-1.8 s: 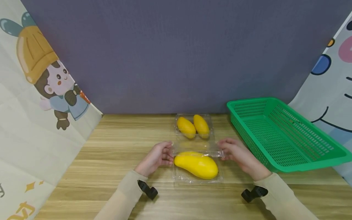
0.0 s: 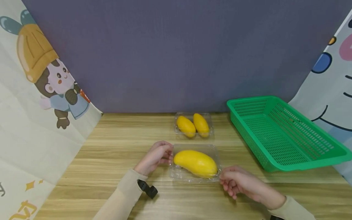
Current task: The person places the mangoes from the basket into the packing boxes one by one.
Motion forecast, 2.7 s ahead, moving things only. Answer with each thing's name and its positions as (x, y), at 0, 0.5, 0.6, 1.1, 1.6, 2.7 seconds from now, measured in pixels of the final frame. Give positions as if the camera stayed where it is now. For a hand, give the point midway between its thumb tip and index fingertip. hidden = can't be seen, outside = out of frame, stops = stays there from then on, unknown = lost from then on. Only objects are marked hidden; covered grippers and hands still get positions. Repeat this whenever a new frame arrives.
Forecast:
left hand: (175, 149) (175, 149) (175, 149) (169, 157) (170, 175) (172, 179)

